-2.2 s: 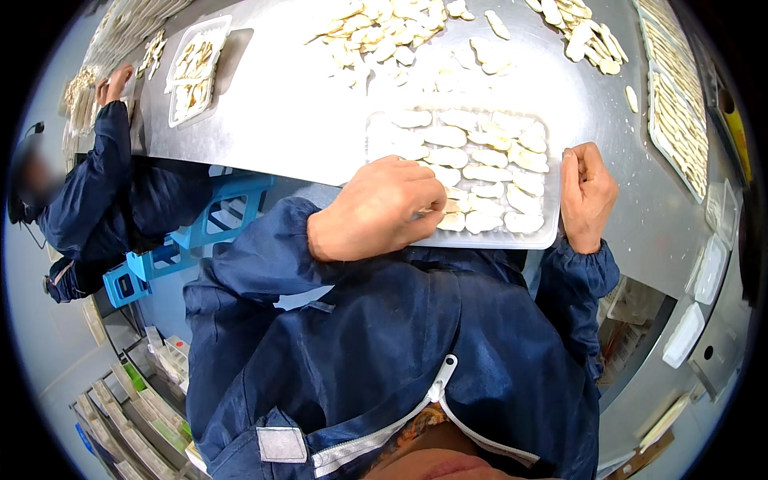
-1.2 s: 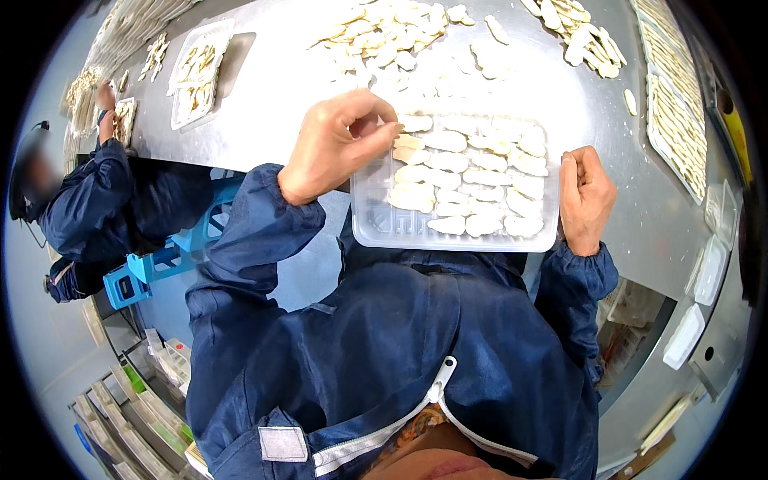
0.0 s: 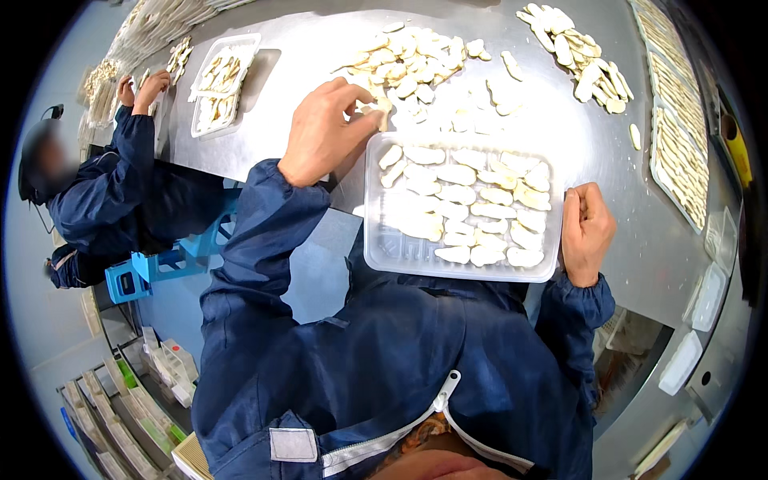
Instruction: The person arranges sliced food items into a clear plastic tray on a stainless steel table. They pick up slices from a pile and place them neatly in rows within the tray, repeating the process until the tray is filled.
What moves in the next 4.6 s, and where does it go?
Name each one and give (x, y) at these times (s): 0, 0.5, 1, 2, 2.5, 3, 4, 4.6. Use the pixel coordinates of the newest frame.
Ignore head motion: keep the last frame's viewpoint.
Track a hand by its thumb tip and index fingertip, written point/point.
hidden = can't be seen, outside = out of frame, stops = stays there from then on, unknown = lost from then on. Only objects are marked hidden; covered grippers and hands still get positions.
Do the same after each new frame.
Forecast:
cream oblong slice: hidden (384, 97) (399, 188) (393, 190) stops
pale oblong slice: hidden hidden hidden (354, 70) (394, 207) stops
long narrow pale slice: hidden hidden hidden hidden hidden (356, 46) (397, 224) (395, 238)
left hand: (376, 116)/(363, 110) (384, 103)/(368, 105) (403, 199)/(378, 200) (349, 84)/(356, 71) (396, 205)/(398, 201) (365, 51)/(365, 39) (385, 215)/(394, 210) (352, 145)/(356, 136)

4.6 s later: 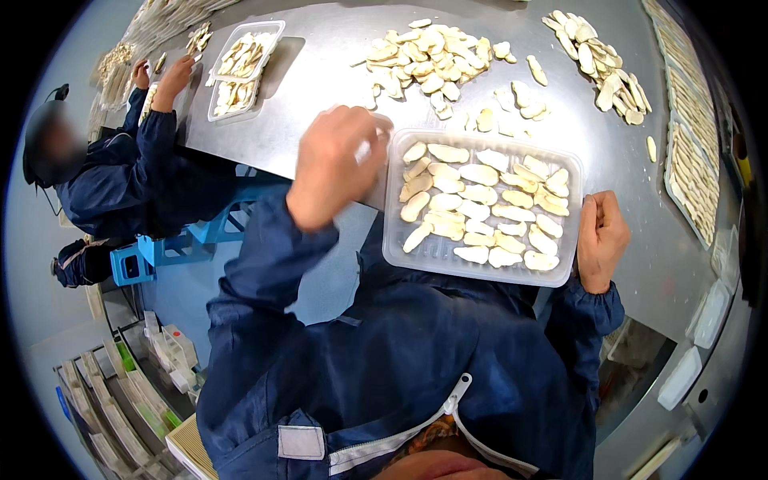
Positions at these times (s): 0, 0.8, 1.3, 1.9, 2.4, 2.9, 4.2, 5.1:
pale tapered slice: hidden (387, 77) (443, 249) (440, 247) stops
broad cream slice: hidden hidden hidden hidden hidden (401, 88) (429, 143) (429, 143)
short cream oval slice: hidden hidden hidden hidden hidden hidden (429, 84) (418, 156)
left hand: (376, 138)/(381, 129) (381, 78)/(381, 68) (426, 249)/(424, 247) (423, 237)/(426, 231) (376, 127)/(376, 122) (398, 91)/(399, 81) (430, 91)/(418, 83) (417, 159)/(404, 157)

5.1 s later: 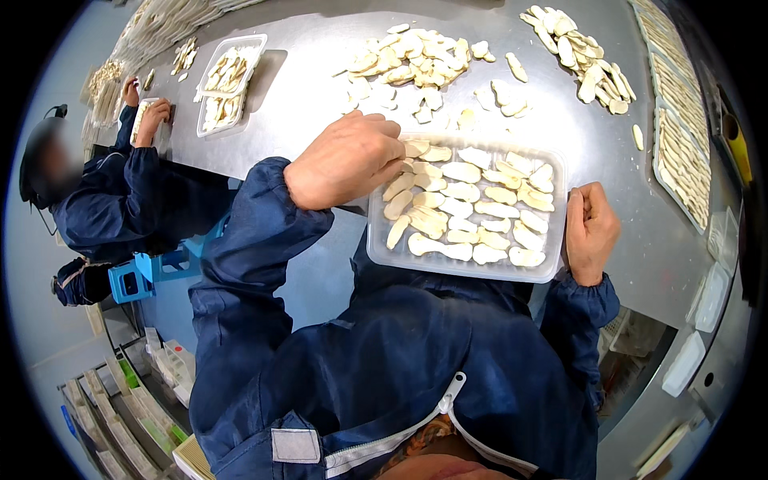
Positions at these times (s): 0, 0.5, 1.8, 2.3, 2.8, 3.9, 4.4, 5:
cream oval slice: hidden hidden (351, 87) (349, 77) (405, 178) stops
yellowish oval slice: hidden hidden hidden hidden hidden (381, 165) (404, 194) (404, 194)
left hand: (401, 163)/(388, 163) (376, 72)/(372, 64) (347, 85)/(343, 73) (349, 87)/(345, 76) (378, 169)/(382, 142) (364, 158)/(356, 156) (342, 82)/(340, 71) (338, 79)/(332, 75)

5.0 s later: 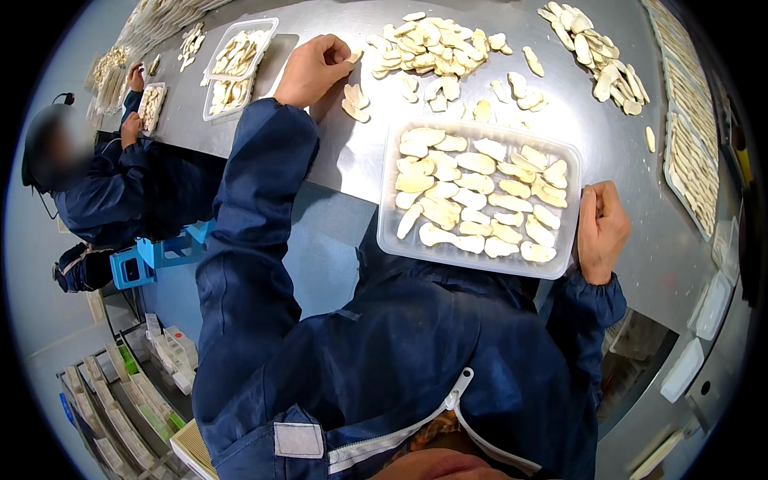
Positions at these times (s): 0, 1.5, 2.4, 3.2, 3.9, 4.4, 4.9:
long cream slice: (353, 56) (412, 198) stops
wide cream slice: (354, 96) (351, 98) (333, 96) (409, 221) stops
left hand: (350, 65)/(343, 61) (341, 100)/(355, 88) (324, 99)/(327, 91) (398, 165)/(401, 151) (364, 72)/(357, 65) (377, 73)/(377, 62) (376, 83)/(370, 72)

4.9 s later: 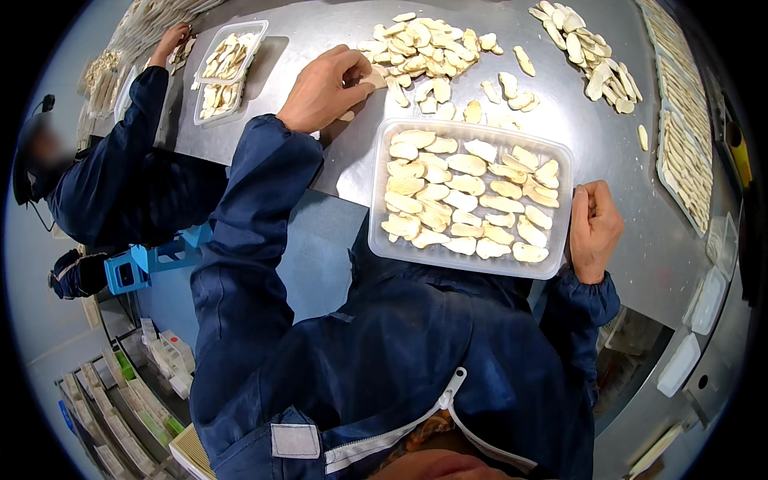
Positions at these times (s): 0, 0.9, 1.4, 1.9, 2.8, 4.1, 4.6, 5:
broad pale oval slice: (373, 78) (452, 147) (452, 147) (452, 147) (452, 147) (452, 147) (452, 147) hidden
pale elongated slice: hidden hidden (379, 65) (444, 163) stops
thin cream slice: hidden hidden hidden hidden hidden (458, 51) (502, 98) (511, 123)
left hand: (366, 84)/(361, 74) (408, 92)/(411, 78) (369, 69)/(374, 60) (440, 166)/(438, 155) (366, 55)/(355, 52) (453, 46)/(457, 42) (499, 105)/(494, 99) (520, 109)/(527, 98)

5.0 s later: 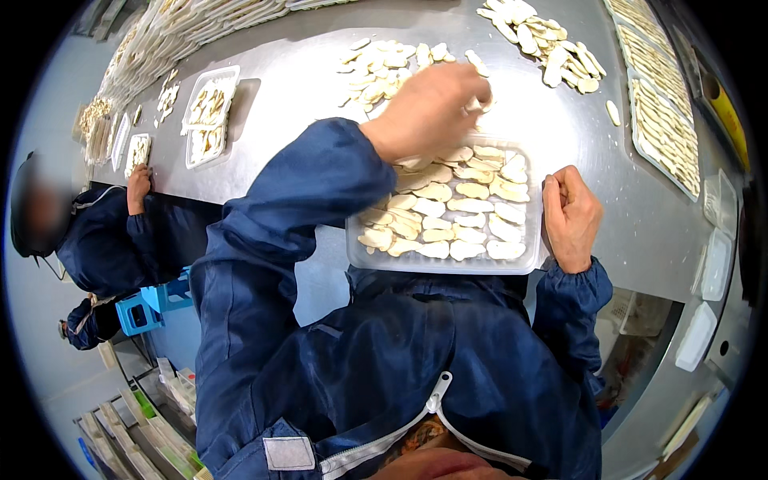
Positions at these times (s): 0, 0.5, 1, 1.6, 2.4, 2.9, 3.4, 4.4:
thin cream slice: (472, 127) (487, 153) stops
pale oval slice: hidden (460, 95) (518, 156) stops
slender pale slice: (476, 62) (476, 62) (476, 62) (477, 65) (483, 89) (508, 187) stops
left hand: (477, 111)/(482, 99) (451, 88)/(459, 82) (515, 152)/(512, 145) (471, 61)/(480, 56) (474, 95)/(474, 81) (507, 150)/(516, 128) (475, 103)/(461, 93) (450, 102)/(449, 97)

